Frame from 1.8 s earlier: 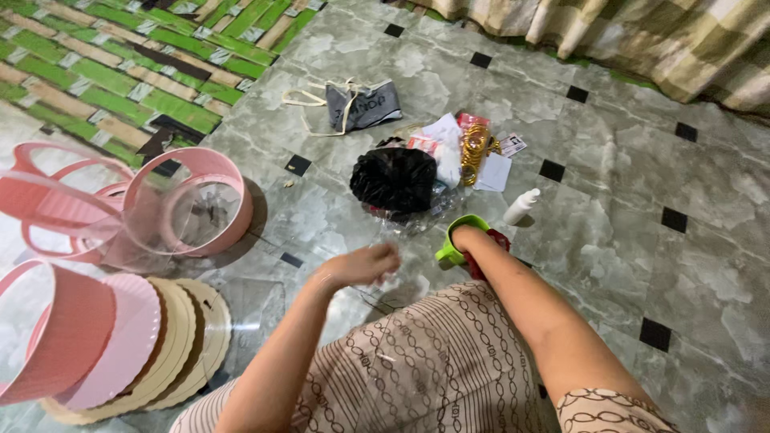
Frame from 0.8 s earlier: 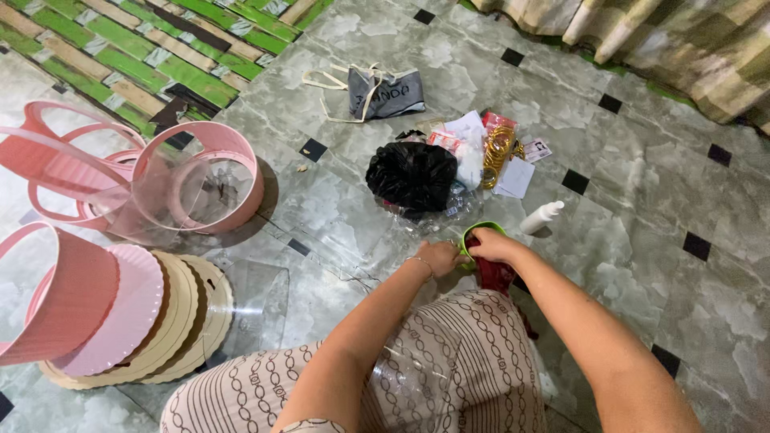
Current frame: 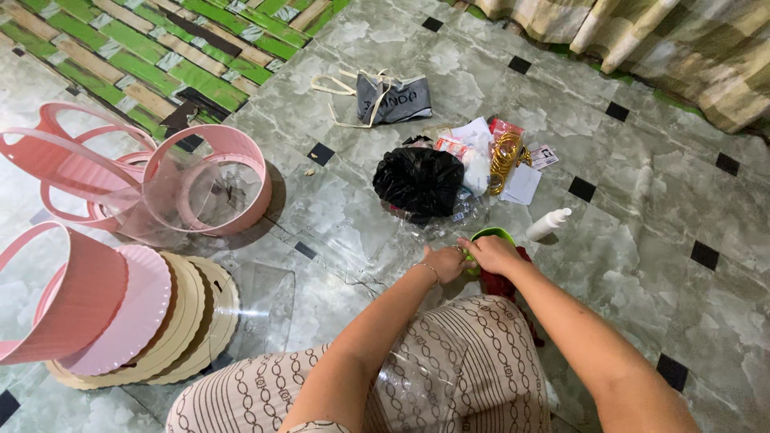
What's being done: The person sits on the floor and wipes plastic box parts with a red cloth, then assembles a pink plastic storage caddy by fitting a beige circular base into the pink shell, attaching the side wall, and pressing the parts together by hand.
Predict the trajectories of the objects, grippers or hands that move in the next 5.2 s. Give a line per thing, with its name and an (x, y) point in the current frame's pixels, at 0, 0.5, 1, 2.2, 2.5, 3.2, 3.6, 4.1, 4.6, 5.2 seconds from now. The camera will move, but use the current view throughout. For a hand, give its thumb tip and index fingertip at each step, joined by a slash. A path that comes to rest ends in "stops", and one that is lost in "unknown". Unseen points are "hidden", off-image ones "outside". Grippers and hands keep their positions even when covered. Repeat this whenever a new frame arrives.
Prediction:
green plastic cup: (491, 243) (493, 244) (497, 268) stops
red striped cloth: (499, 284) (499, 284) (525, 278) outside outside outside outside outside outside (412, 396)
clear curved plastic panel: (417, 370) (417, 370) (417, 370) (437, 305) (422, 289) (436, 292) (448, 282) (446, 274) (393, 269) (364, 308)
left hand: (472, 265)/(464, 264) (473, 264)/(464, 265) (454, 274)/(443, 253) (407, 366)/(460, 293) (349, 361)/(415, 271) (365, 353)/(415, 268) (425, 357)/(444, 298) (421, 310)/(457, 264) (369, 295)/(413, 275) (385, 318)/(381, 298)
right hand: (459, 242)/(484, 260) (462, 238)/(484, 258) (517, 252)/(531, 227) (427, 299)/(424, 261) (403, 388)/(397, 361) (413, 385)/(404, 365) (463, 271)/(466, 238) (424, 369)/(418, 364) (432, 340)/(438, 309) (492, 295)/(496, 269)

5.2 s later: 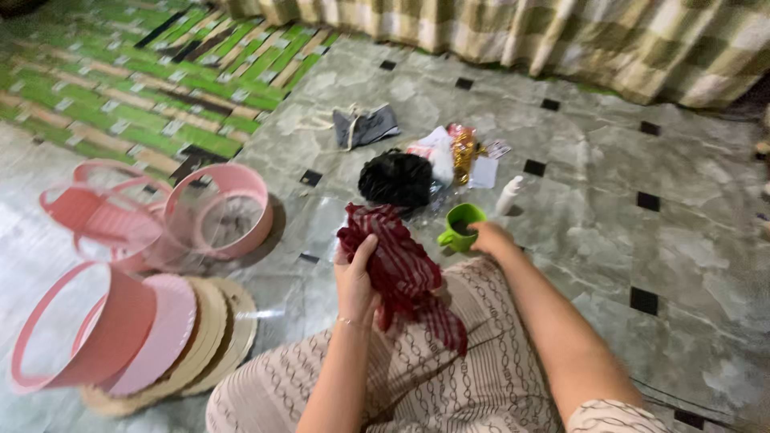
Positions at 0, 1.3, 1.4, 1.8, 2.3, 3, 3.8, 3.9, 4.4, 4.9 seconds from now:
red striped cloth: (397, 267) (437, 264) (437, 265) (433, 258) (428, 241) (407, 239) (406, 239) (381, 234) (361, 244) (368, 250)
clear curved plastic panel: (355, 247) (385, 204) (385, 204) (375, 205) (378, 207) (366, 198) (370, 184) (339, 166) (336, 164) (348, 187)
left hand: (371, 239)/(365, 226) (414, 218)/(417, 201) (412, 221)/(416, 204) (415, 217)/(415, 199) (350, 222)/(398, 189) (362, 223)/(412, 213) (354, 210)/(392, 181) (325, 201)/(362, 157) (300, 204)/(331, 161) (324, 216)/(365, 194)
right hand: (466, 246)/(465, 224) outside outside (736, 242)/outside (408, 200)/(422, 163) (353, 159)/(348, 136) (362, 199)/(363, 164) (355, 232)/(349, 199) (344, 241)/(330, 214) (327, 204)/(321, 179)

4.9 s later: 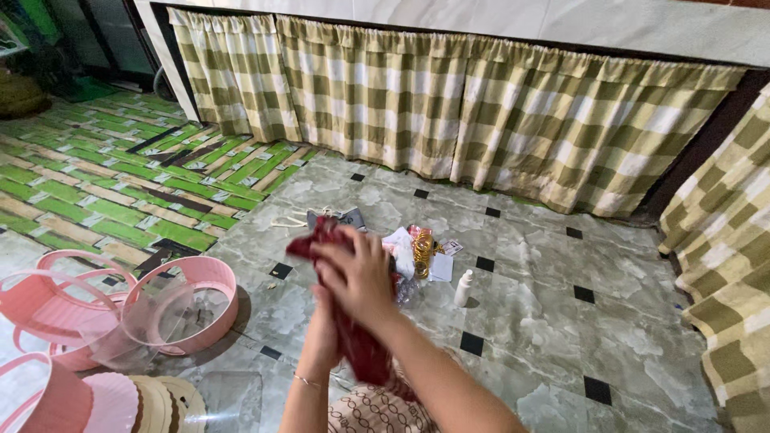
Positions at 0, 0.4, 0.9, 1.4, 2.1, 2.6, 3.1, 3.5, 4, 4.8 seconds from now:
red striped cloth: (355, 313) (343, 311) (319, 323) (358, 320) (354, 319) (345, 330) (334, 375) (318, 290) (358, 318) (476, 282)
clear curved plastic panel: (337, 259) (328, 264) (315, 292) (301, 286) (296, 306) (305, 324) (329, 300) (327, 348) (222, 325) (184, 344)
left hand: (315, 284)/(351, 266) (285, 282)/(311, 249) (273, 302)/(299, 264) (240, 326)/(262, 285) (239, 343)/(283, 336) (246, 315)/(272, 309) (279, 330)/(302, 310) (282, 360)/(299, 337) (214, 339)/(225, 340) (174, 353)/(142, 365)
right hand: (321, 271)/(317, 250) (337, 312)/(332, 289) (316, 302)/(309, 281) (376, 284)/(391, 268) (371, 268)/(378, 255) (345, 323)/(339, 300) (320, 364)/(305, 347) (305, 294)/(303, 278) (380, 328)/(356, 314) (492, 272)/(516, 260)

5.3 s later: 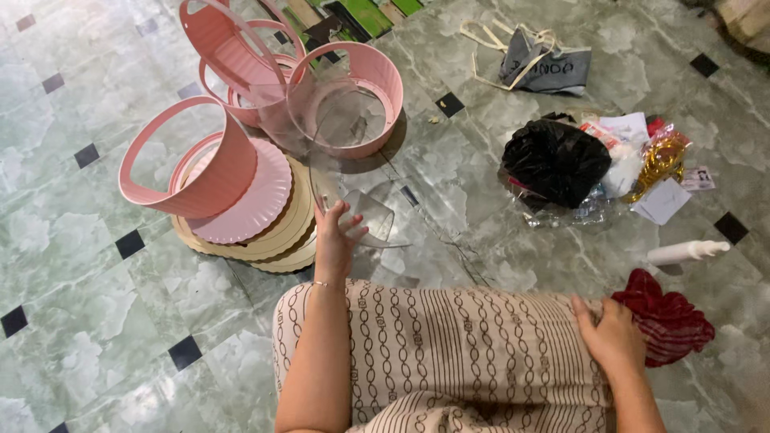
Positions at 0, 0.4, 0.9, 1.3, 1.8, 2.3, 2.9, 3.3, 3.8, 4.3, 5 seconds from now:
clear curved plastic panel: (349, 192) (370, 190) (407, 200) (389, 198) (393, 192) (394, 191) (395, 191) (482, 160) (581, 178) (558, 179) (563, 193)
black plastic bag: (556, 161) (556, 161) (594, 174) (672, 155) (704, 161) stops
pile of small plastic packets: (626, 159) (626, 159) (626, 159) (626, 159) (585, 160) (636, 166) stops
beige round scalloped base: (286, 214) (286, 214) (286, 214) (286, 214) (286, 214) (286, 214) (286, 214) (286, 214) (286, 214) (288, 239) (265, 233)
pink caddy shell with window: (189, 158) (189, 158) (189, 158) (189, 158) (189, 158) (189, 158) (189, 158) (189, 158) (189, 158) (189, 158) (182, 180)
left hand: (339, 206)/(321, 191) (368, 211)/(339, 198) (392, 212)/(362, 208) (380, 206)/(347, 204) (379, 200)/(345, 200) (383, 197)/(350, 199) (385, 202)/(357, 203) (430, 203)/(388, 168) (284, 198)/(251, 184) (257, 267)/(248, 273) (247, 271)/(244, 271)
right hand: (573, 300)/(601, 300) (484, 220)/(495, 175) (551, 191)/(569, 152) (614, 148)/(682, 102) (526, 166)/(532, 141) (524, 151)/(532, 137) (548, 161)/(549, 156) (518, 170)/(541, 116) (601, 183)/(601, 185) (467, 193)/(500, 145) (546, 193)/(545, 201)

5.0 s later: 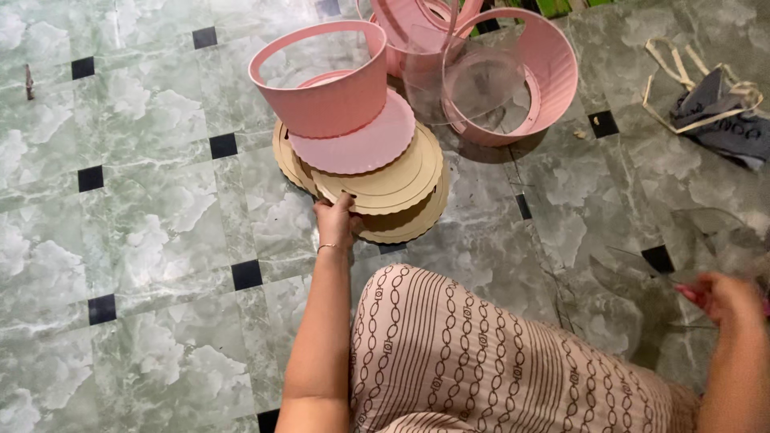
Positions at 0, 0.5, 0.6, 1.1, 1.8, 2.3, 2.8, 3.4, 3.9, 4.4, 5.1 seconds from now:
clear curved plastic panel: (710, 265) (764, 266) (764, 266) (764, 266) (764, 266) (764, 266) outside outside stops
beige round scalloped base: (407, 214) (407, 214) (407, 214) (392, 189) (674, 241) (562, 264) (562, 264) (562, 264) (562, 264) (562, 264) (557, 258)
beige round scalloped base: (383, 168) (347, 211) (338, 213) (327, 208) (308, 216) stops
pink caddy shell with window: (320, 79) (320, 84) (318, 79) (312, 66) (308, 73) (308, 73) (308, 73) (308, 73) (375, 31) (643, 247) (660, 260)
left hand: (349, 197)/(343, 196) (305, 244)/(310, 231) (298, 251)/(302, 237) (286, 248)/(290, 227) (302, 254)/(287, 261) (304, 222)/(264, 230) (281, 234)/(283, 244) (288, 144)/(247, 112) (332, 113)/(323, 93) (556, 223)/(587, 206) (502, 257)/(482, 253)

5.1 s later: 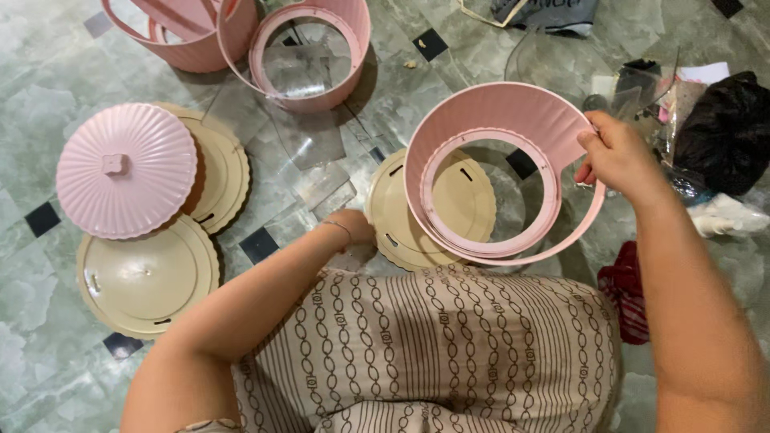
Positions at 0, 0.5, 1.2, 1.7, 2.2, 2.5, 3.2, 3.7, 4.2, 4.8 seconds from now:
beige round scalloped base: (431, 207) (464, 188) (481, 188) (481, 188) (481, 188) (481, 188) (481, 188) (481, 188) (483, 189) (475, 189)
pink caddy shell with window: (503, 173) (525, 145) (511, 151) (556, 105) (512, 162) (503, 177) (504, 172) stops
left hand: (375, 230)/(359, 233) (401, 180)/(396, 169) (425, 120)/(435, 139) (445, 106)/(450, 129) (416, 138)/(431, 176) (421, 153)/(424, 193) (416, 159)/(431, 193) (412, 158)/(428, 195) (407, 171)/(401, 170) (408, 168)/(412, 173)
right hand: (581, 136)/(574, 126) (599, 188)/(603, 174) (607, 177)/(605, 154) (631, 127)/(612, 115) (592, 171)/(593, 131) (581, 171)/(580, 132) (581, 160)/(578, 134) (573, 149)/(569, 122) (508, 130)/(521, 82) (458, 113)/(460, 112)

